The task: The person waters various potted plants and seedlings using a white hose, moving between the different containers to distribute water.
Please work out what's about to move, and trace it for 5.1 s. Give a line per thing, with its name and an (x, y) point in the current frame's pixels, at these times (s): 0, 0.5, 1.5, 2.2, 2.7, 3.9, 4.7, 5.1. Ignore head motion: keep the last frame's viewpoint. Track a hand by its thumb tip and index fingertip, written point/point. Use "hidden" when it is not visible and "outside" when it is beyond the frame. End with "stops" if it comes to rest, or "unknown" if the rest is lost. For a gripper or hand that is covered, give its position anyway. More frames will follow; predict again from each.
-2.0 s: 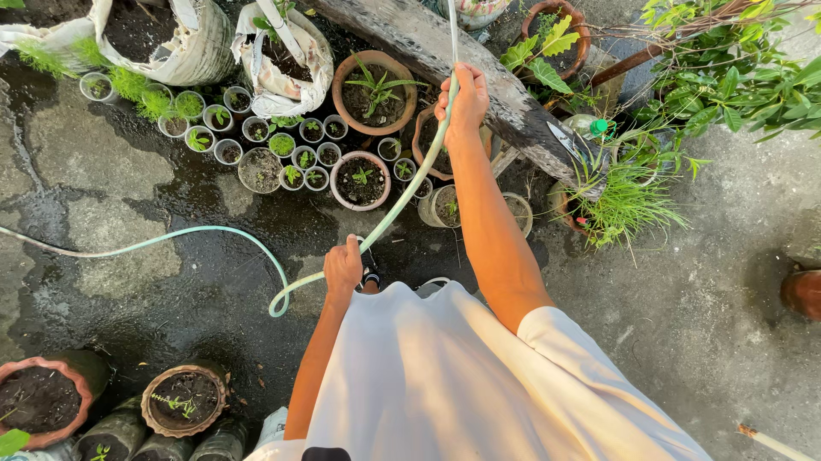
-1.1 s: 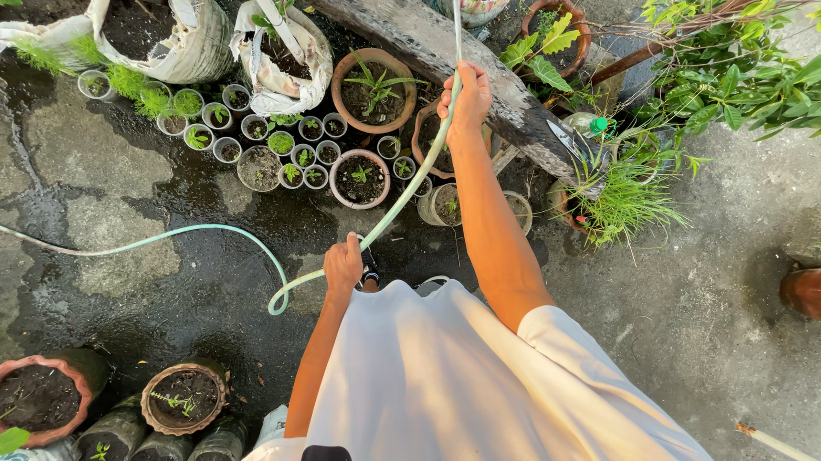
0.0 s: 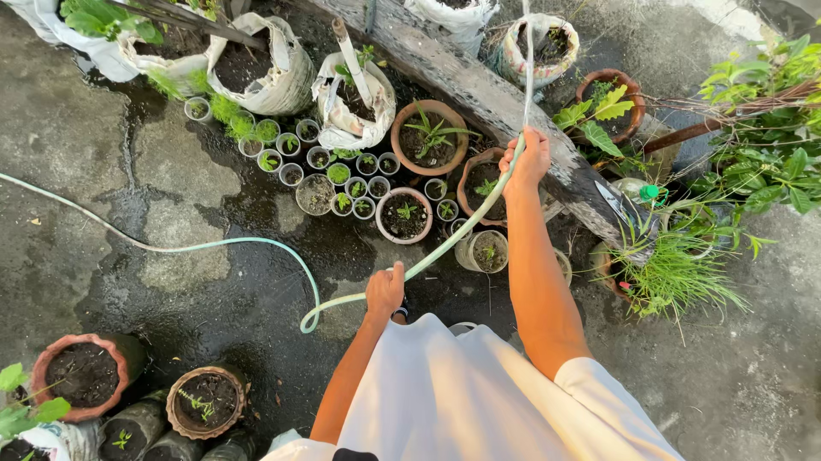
pale green-white garden hose: (440, 251) (441, 252) (438, 255) (444, 309) (413, 308) (416, 309) (413, 299) (412, 297)
left hand: (398, 264)/(396, 285) (399, 264)/(398, 286) (399, 266)/(400, 288) (419, 316)/(421, 336) (383, 317)/(385, 337) (384, 318)/(388, 341) (380, 310)/(384, 335) (379, 310)/(383, 336)
right hand: (530, 128)/(529, 131) (530, 130)/(529, 133) (532, 135)/(531, 138) (527, 172)/(528, 175) (505, 173)/(506, 176) (502, 169)/(502, 173) (494, 159)/(490, 169) (494, 160)/(494, 163)

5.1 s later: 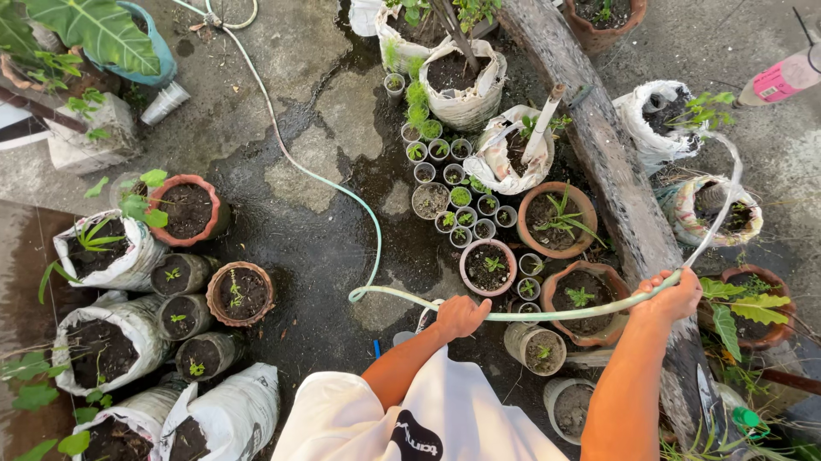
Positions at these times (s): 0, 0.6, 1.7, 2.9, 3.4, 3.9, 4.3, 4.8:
pale green-white garden hose: (520, 316) (520, 319) (521, 318) (520, 318) (520, 318) (517, 319) (516, 318) (464, 250)

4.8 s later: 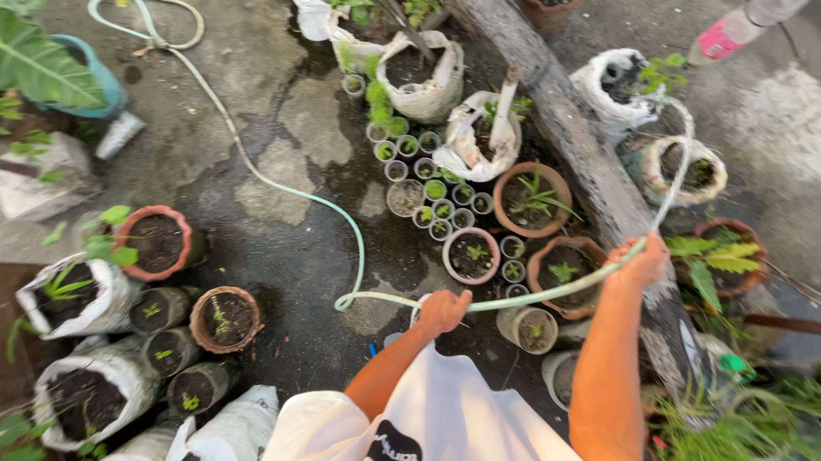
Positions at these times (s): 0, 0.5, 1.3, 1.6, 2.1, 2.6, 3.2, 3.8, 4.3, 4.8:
pale green-white garden hose: (432, 247) (515, 296) (516, 295) (515, 295) (515, 293) (514, 295) (512, 296) stops
right hand: (653, 234)/(650, 237) (672, 234)/(670, 237) (675, 233)/(672, 234) (674, 232)/(671, 233) (671, 228)/(668, 231) (670, 231)/(666, 233) (667, 233)/(664, 234) (664, 232)/(661, 233) stops

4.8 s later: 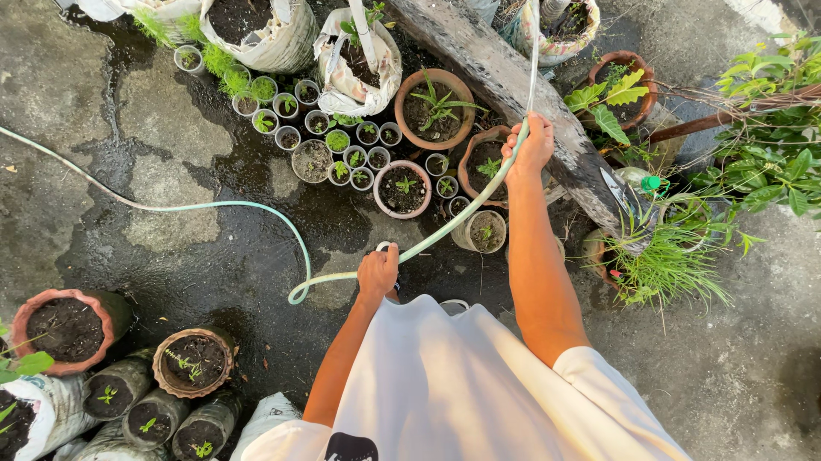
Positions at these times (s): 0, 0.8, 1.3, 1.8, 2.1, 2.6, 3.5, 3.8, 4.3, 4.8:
pale green-white garden hose: (431, 239) (432, 241) (433, 243) (421, 259) (408, 283) (405, 309) (415, 322) (418, 316) (466, 301) (532, 281)
left hand: (393, 245)/(391, 271) (394, 247)/(392, 270) (393, 248)/(389, 271) (379, 267)/(376, 289) (362, 289)/(354, 310) (356, 309)/(344, 329) (365, 328)/(352, 346) (365, 321)/(350, 340) (431, 297)/(415, 315) (515, 277)/(492, 299)
right hand: (534, 115)/(534, 117) (535, 116)/(533, 119) (537, 124)/(536, 127) (509, 160)/(508, 162) (493, 204)/(492, 207) (492, 254)/(491, 255) (491, 260)/(488, 261) (493, 261)/(490, 262) (573, 242)/(570, 243) (625, 206)/(623, 209)

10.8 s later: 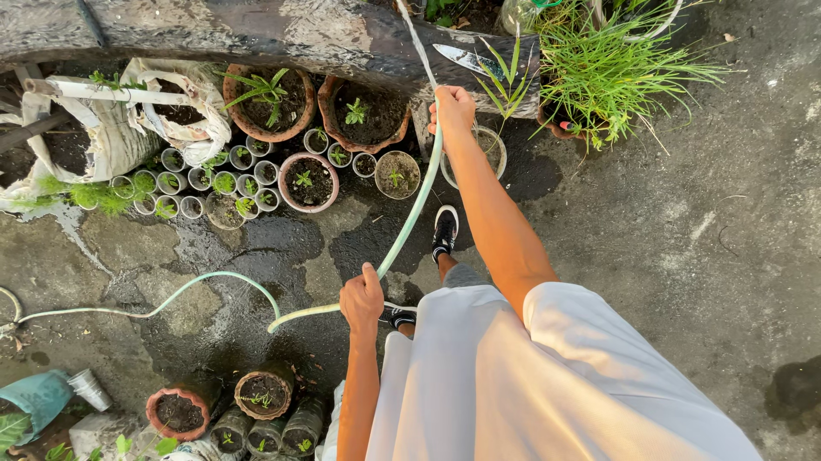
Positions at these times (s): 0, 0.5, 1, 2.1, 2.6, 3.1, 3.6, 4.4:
pale green-white garden hose: (402, 239) (403, 239) (403, 238) (376, 296) (360, 319) (342, 329) (342, 333) (332, 335)
left hand: (366, 264)/(376, 293) (368, 264)/(377, 292) (367, 265)/(376, 295) (342, 327)/(350, 346) (327, 347)/(336, 362) (312, 352)/(317, 363) (310, 355)/(318, 368) (305, 358)/(316, 370)
right hand: (439, 88)/(439, 93) (442, 89)/(441, 94) (443, 91)/(442, 95) (408, 180)/(408, 184) (398, 214)/(399, 217) (389, 225)/(390, 226) (387, 235)/(387, 236) (365, 230)/(365, 231)

